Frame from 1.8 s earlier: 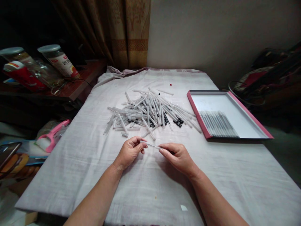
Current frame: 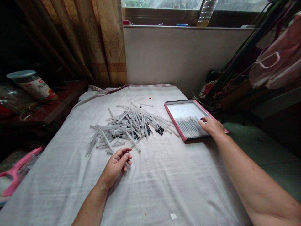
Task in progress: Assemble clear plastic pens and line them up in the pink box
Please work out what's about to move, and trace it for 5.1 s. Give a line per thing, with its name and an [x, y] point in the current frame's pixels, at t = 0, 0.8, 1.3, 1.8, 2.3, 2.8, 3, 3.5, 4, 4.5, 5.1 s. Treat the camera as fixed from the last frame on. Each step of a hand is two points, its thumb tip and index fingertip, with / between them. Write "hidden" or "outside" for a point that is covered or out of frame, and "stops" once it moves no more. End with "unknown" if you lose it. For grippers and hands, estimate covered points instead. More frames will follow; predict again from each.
clear pen barrel: [133, 141] [133, 141] [133, 141] [137, 149] [133, 154] [133, 153] [133, 152] [134, 153] [132, 152] stops
black ink refill: hidden hidden hidden hidden hidden hidden hidden hidden [161, 125] [159, 139] [154, 142]
left hand: [132, 154]/[132, 150] [131, 154]/[132, 150] [131, 154]/[131, 150] [130, 155]/[132, 151] [130, 157]/[131, 153] [130, 157]/[131, 154] [131, 157]/[132, 154] [132, 158]/[132, 154] [130, 156]/[132, 153] [126, 153]/[128, 148] [128, 154]/[131, 149]
right hand: [198, 121]/[200, 120] [194, 123]/[198, 120] [162, 131]/[161, 132] [141, 151]/[142, 151] [142, 152]/[140, 152] [167, 135]/[165, 134] [166, 136]/[167, 132] [155, 137]/[156, 137] [165, 137]/[165, 138] [172, 133]/[171, 134] [168, 136]/[167, 137]

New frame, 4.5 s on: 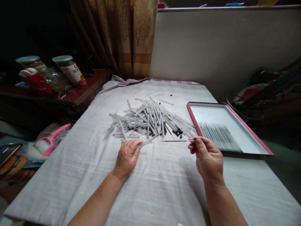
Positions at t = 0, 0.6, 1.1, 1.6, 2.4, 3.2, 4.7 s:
clear pen barrel: [143, 144] [145, 145] [148, 149] [150, 149] [151, 149] [154, 150] [154, 152]
black ink refill: [178, 141] [172, 143] [162, 148] hidden hidden hidden hidden
small black end plug: hidden hidden hidden hidden [172, 145] [163, 150] [162, 153]
left hand: [139, 146]/[142, 142] [141, 148]/[145, 144] [146, 152]/[149, 148] [147, 153]/[150, 148] [148, 153]/[151, 149] [149, 155]/[152, 150] [149, 156]/[153, 152]
right hand: [196, 139]/[194, 139] [190, 140]/[188, 140] [173, 145]/[169, 145] [163, 152]/[164, 135] [173, 144]/[170, 144] [164, 151]/[162, 150] [164, 153]/[163, 160]

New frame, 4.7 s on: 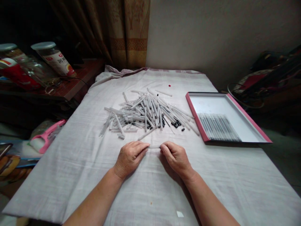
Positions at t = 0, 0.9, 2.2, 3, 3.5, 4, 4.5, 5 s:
clear pen barrel: [151, 146] [150, 147] [151, 146] [153, 149] [153, 144] [157, 144] [153, 145] [149, 145]
clear pen cap: [121, 137] [121, 137] [121, 137] [121, 137] [121, 137] [121, 136] [129, 137] [133, 139]
left hand: [147, 150]/[151, 146] [147, 150]/[151, 146] [146, 150]/[150, 146] [149, 153]/[153, 149] [120, 138]/[121, 135] [125, 137]/[125, 132] [130, 135]/[130, 134] [136, 139]/[136, 136]
right hand: [162, 146]/[162, 153] [162, 148]/[161, 149] [162, 148]/[159, 149] [158, 151]/[154, 148] [163, 146]/[162, 148] [163, 148]/[165, 149] [162, 149]/[155, 147] [160, 149]/[153, 147]

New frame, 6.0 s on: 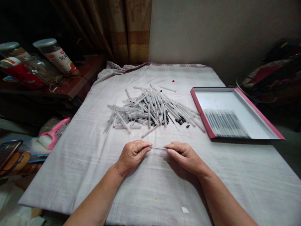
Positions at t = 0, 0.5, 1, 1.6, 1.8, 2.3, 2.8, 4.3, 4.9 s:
clear pen barrel: [159, 148] [203, 122] [243, 120] [244, 122] [245, 122] [246, 124] stops
clear pen cap: [149, 147] [194, 116] hidden hidden hidden hidden hidden hidden hidden
left hand: [150, 149]/[154, 147] [146, 142]/[146, 131] [148, 143]/[149, 138] [147, 143]/[149, 139] [147, 143]/[150, 139] [147, 143]/[150, 139] [147, 144]/[150, 140] [143, 139]/[145, 132] [142, 139]/[145, 131]
right hand: [167, 150]/[162, 151] [206, 127]/[200, 125] [246, 123]/[244, 122] unknown

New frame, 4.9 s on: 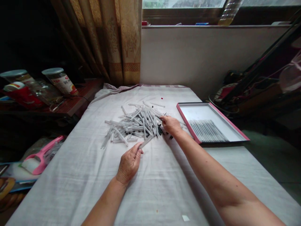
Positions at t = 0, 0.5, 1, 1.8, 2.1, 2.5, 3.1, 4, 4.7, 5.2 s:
clear pen barrel: [145, 143] [144, 143] [145, 145] [145, 145] [136, 144] [148, 149] [150, 150] stops
black ink refill: [159, 117] [159, 118] [163, 137] [150, 144] hidden hidden hidden hidden hidden hidden
small black end plug: hidden hidden hidden hidden hidden [172, 137] [160, 148] stops
left hand: [139, 150]/[142, 143] [137, 149]/[139, 145] [139, 151]/[142, 146] [139, 151]/[142, 146] [135, 149]/[137, 145] [142, 153]/[146, 148] [143, 153]/[147, 148] [145, 155]/[149, 150] stops
right hand: [163, 121]/[159, 118] [164, 117]/[162, 117] [175, 128]/[175, 128] [156, 147]/[151, 140] [172, 138]/[168, 136] [173, 139]/[171, 138] [162, 149]/[158, 147] [160, 148]/[160, 154] [161, 150]/[158, 150] [161, 148]/[160, 154]

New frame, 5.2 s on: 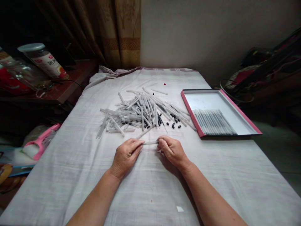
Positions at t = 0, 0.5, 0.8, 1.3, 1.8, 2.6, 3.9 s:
clear pen barrel: [148, 143] [148, 143] [149, 145] [147, 143] [147, 143] [146, 141] [161, 139]
left hand: [141, 147]/[145, 142] [141, 147]/[145, 143] [141, 148]/[146, 144] [141, 147]/[145, 142] [141, 147]/[145, 142] [140, 145]/[144, 141] [137, 125]/[135, 118]
right hand: [159, 140]/[158, 146] [158, 142]/[158, 148] [158, 141]/[163, 152] [158, 142]/[156, 144] [158, 143]/[155, 141] [156, 141]/[154, 141] [166, 140]/[167, 137]

